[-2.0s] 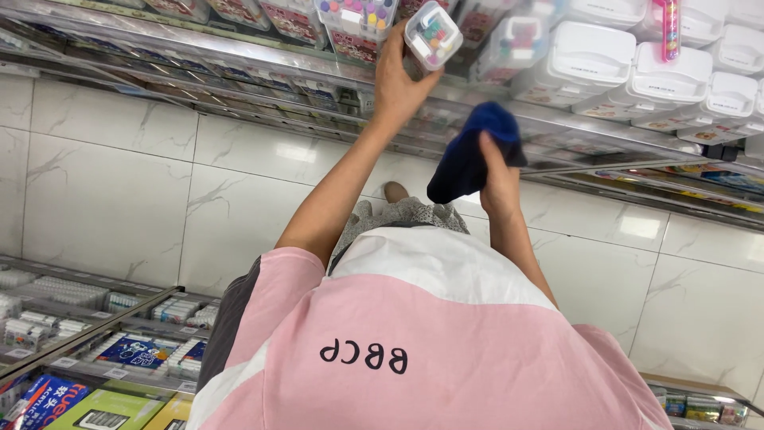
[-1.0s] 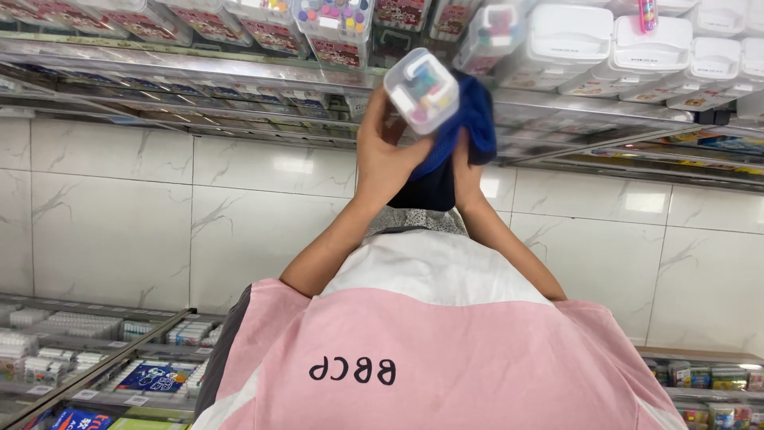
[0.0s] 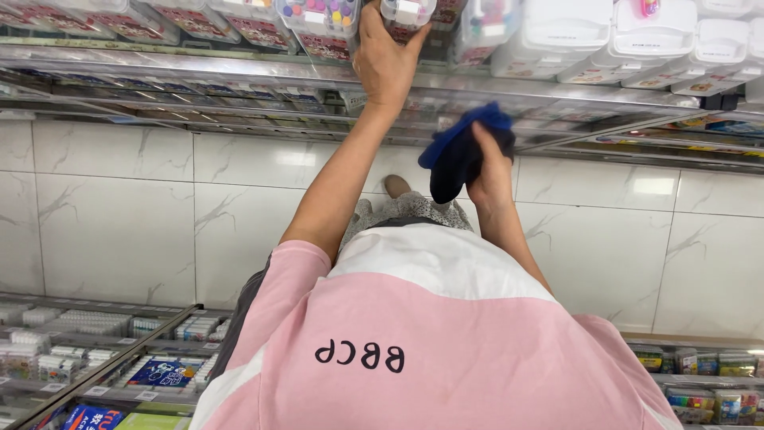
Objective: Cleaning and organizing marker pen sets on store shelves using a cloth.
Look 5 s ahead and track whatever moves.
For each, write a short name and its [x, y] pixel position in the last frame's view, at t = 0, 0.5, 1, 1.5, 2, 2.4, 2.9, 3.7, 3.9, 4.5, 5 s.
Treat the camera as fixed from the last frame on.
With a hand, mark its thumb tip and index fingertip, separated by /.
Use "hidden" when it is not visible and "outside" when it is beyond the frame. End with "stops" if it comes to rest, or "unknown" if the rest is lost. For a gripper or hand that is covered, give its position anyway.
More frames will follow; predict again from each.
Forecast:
blue and black cloth: [463, 149] [463, 142] [476, 141] [514, 136] [474, 129] [459, 158] [449, 187] [526, 193] [543, 185] [576, 175] [576, 171]
small clear marker case: [406, 16] [394, 16] [392, 26] stops
small clear marker case: [486, 29] [486, 29] [487, 26] [478, 69] [434, 126] [417, 125] [410, 177] [448, 21] [455, 14] [467, 37] [467, 37]
left hand: [426, 25]/[379, 2] [421, 36]/[359, 4] [495, 66]/[452, 13] [471, 94]/[450, 35] [432, 149]/[435, 96] [439, 158]/[416, 108] [434, 190]/[407, 147] [464, 42]/[421, 13] [473, 41]/[421, 13] [554, 79]/[504, 24] [544, 73]/[505, 19]
right hand: [478, 128]/[476, 118] [470, 124]/[466, 115] [489, 125]/[488, 112] [482, 143]/[499, 118] [447, 133]/[465, 104] [438, 173]/[446, 154] [449, 174]/[444, 154] [533, 182]/[538, 173] [549, 172]/[553, 162] [581, 163]/[583, 153] [575, 163]/[581, 145]

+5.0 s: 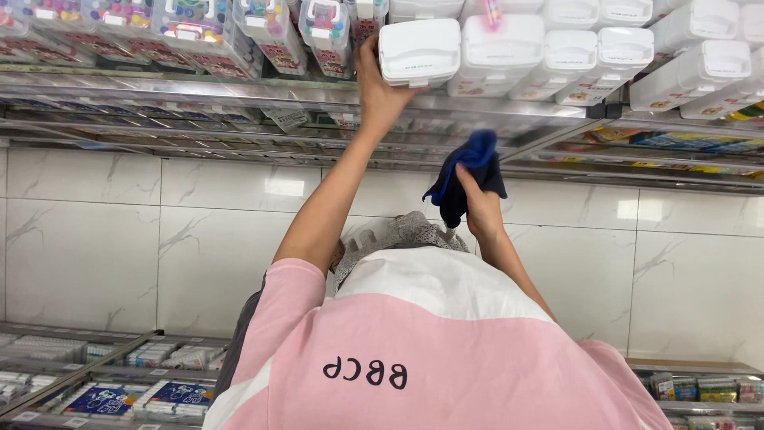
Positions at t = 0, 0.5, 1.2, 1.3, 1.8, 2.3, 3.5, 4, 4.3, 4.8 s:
blue and black cloth: [466, 176] [463, 128] [426, 154] [435, 154] [457, 193] [467, 170] [483, 185] [493, 180] [508, 182] [519, 112]
large white marker box: [419, 54] [412, 107] [402, 152] [396, 153] [423, 149] [409, 144] [419, 47] [426, 51] stops
pink toy wand with beads: [492, 14] [492, 14] [492, 14] [492, 14] [492, 14] [492, 14] [492, 14] [501, 38] [506, 53] [516, 80]
left hand: [426, 84]/[377, 35] [402, 124]/[366, 98] [392, 167]/[373, 134] [397, 172]/[370, 137] [436, 187]/[383, 138] [418, 173]/[382, 126] [407, 79]/[365, 38] [514, 2]/[485, 2] outside/[464, 10] [482, 174]/[483, 135]
right hand: [461, 167]/[470, 152] [429, 152]/[442, 127] [408, 180]/[414, 136] [418, 162]/[421, 126] [465, 121]/[426, 111] [472, 143]/[462, 136] [501, 157]/[492, 151] [511, 159]/[501, 149] [529, 165]/[525, 151] [487, 133]/[511, 104]

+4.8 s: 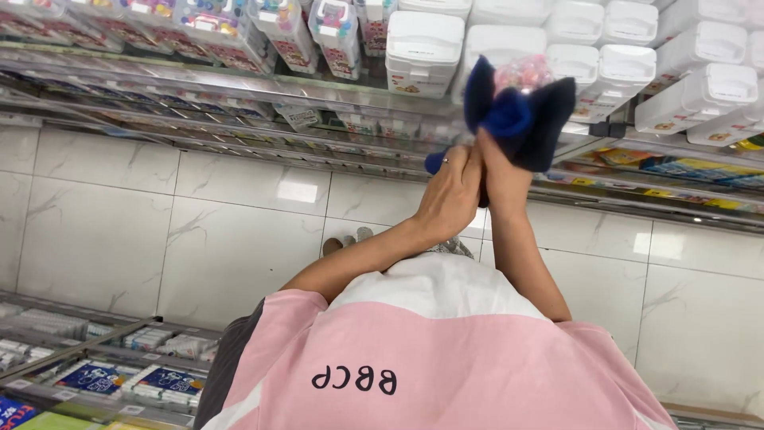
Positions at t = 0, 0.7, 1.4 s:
blue and black cloth: [516, 117] [521, 150] [531, 160]
pink toy wand with beads: [513, 84] [522, 114] [320, 20]
left hand: [475, 175]/[477, 136] [478, 199]/[484, 143] [321, 19]/outside
right hand: [483, 135]/[509, 109] [523, 147]/[519, 128] [523, 153]/[552, 131]

